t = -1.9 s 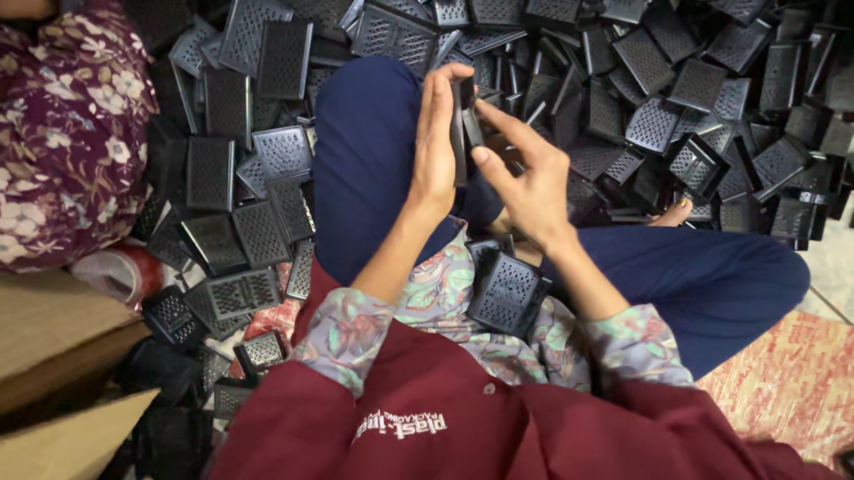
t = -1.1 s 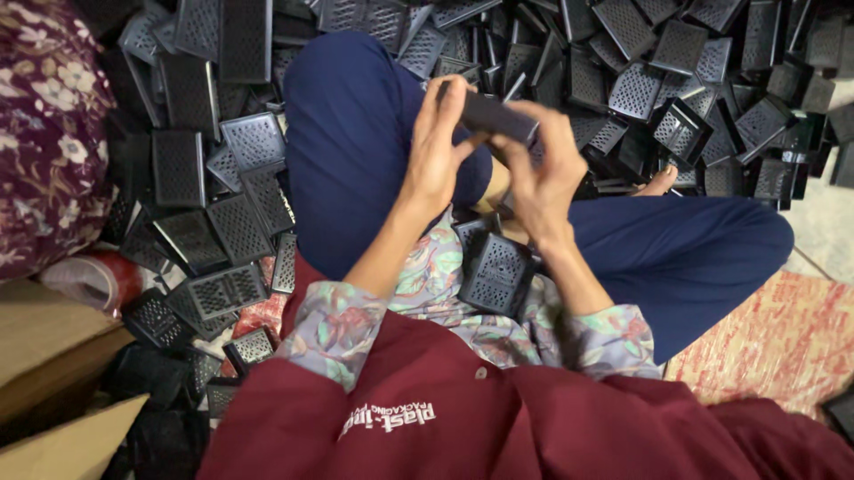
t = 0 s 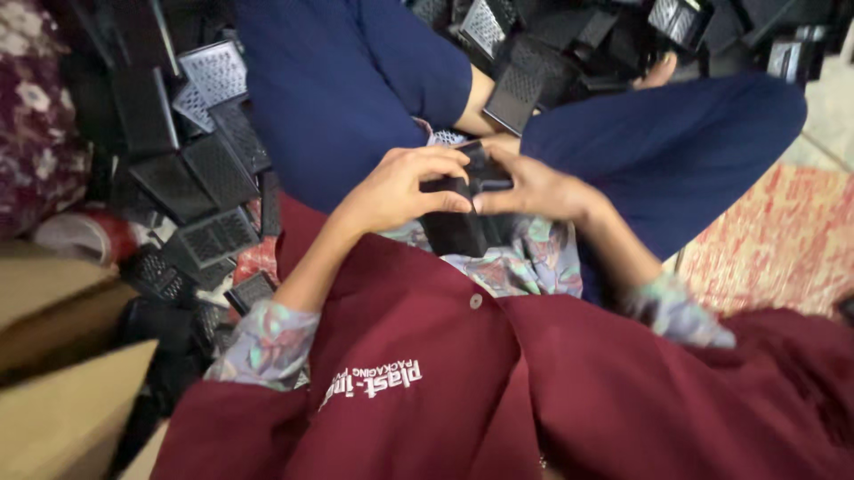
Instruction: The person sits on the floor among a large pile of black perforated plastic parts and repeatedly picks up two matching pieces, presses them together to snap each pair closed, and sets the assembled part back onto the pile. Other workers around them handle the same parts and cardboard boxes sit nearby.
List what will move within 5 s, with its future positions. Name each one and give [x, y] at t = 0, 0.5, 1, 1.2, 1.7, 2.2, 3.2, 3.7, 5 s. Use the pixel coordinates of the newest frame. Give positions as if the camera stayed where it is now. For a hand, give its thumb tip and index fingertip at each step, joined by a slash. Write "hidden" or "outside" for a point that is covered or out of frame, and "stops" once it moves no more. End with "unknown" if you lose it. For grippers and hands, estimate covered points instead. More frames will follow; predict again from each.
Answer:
black perforated plastic case: [451, 220] [450, 68] [402, 73] [439, 36] hidden hidden hidden hidden hidden
black perforated plastic case: [495, 200] [486, 10] hidden hidden hidden hidden hidden hidden hidden
black perforated plastic case: hidden hidden hidden hidden hidden hidden [411, 40] [438, 79] [455, 61]
left hand: [465, 205]/[460, 178] [405, 31]/[421, 31] [389, 37]/[393, 24] [375, 13]/[406, 3] [379, 133]/[394, 80] [428, 44]/[451, 48] outside [409, 45]/[429, 49] [436, 34]/[451, 25]
right hand: [476, 204]/[469, 157] outside [346, 117]/[314, 40] [436, 67]/[430, 20] [274, 225]/[235, 188] outside outside [454, 38]/[464, 43] [466, 33]/[459, 23]

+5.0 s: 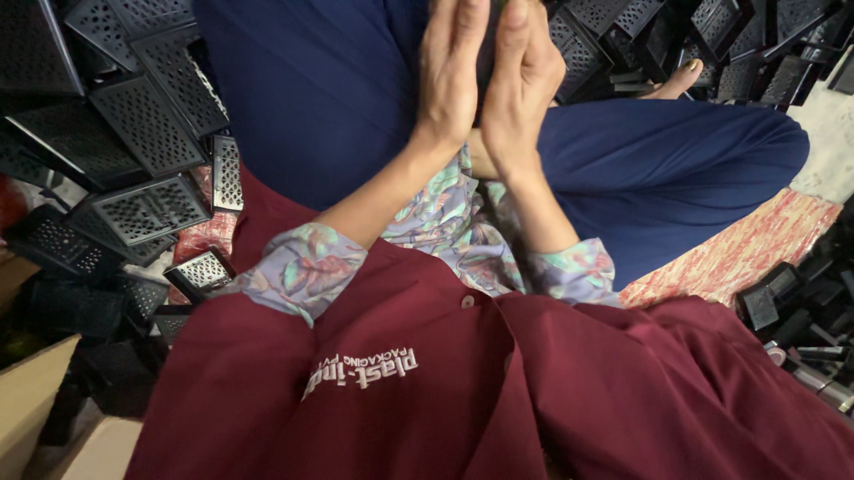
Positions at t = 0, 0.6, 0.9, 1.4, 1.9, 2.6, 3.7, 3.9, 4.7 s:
black perforated plastic case: [488, 40] [458, 70] [484, 63] [473, 37] [466, 84] [488, 70] [487, 169] stops
left hand: [474, 1]/outside outside outside/[486, 0] [447, 11]/outside [484, 12]/[492, 15] [483, 11]/[484, 17] [492, 117]/[472, 115] [500, 100]/[486, 96] outside
right hand: [513, 13]/outside [467, 107]/[499, 78] [497, 73]/[523, 42] [483, 61]/[490, 25] [432, 163]/[481, 59] [489, 131]/[508, 79] [540, 74]/outside [534, 59]/outside [550, 29]/outside

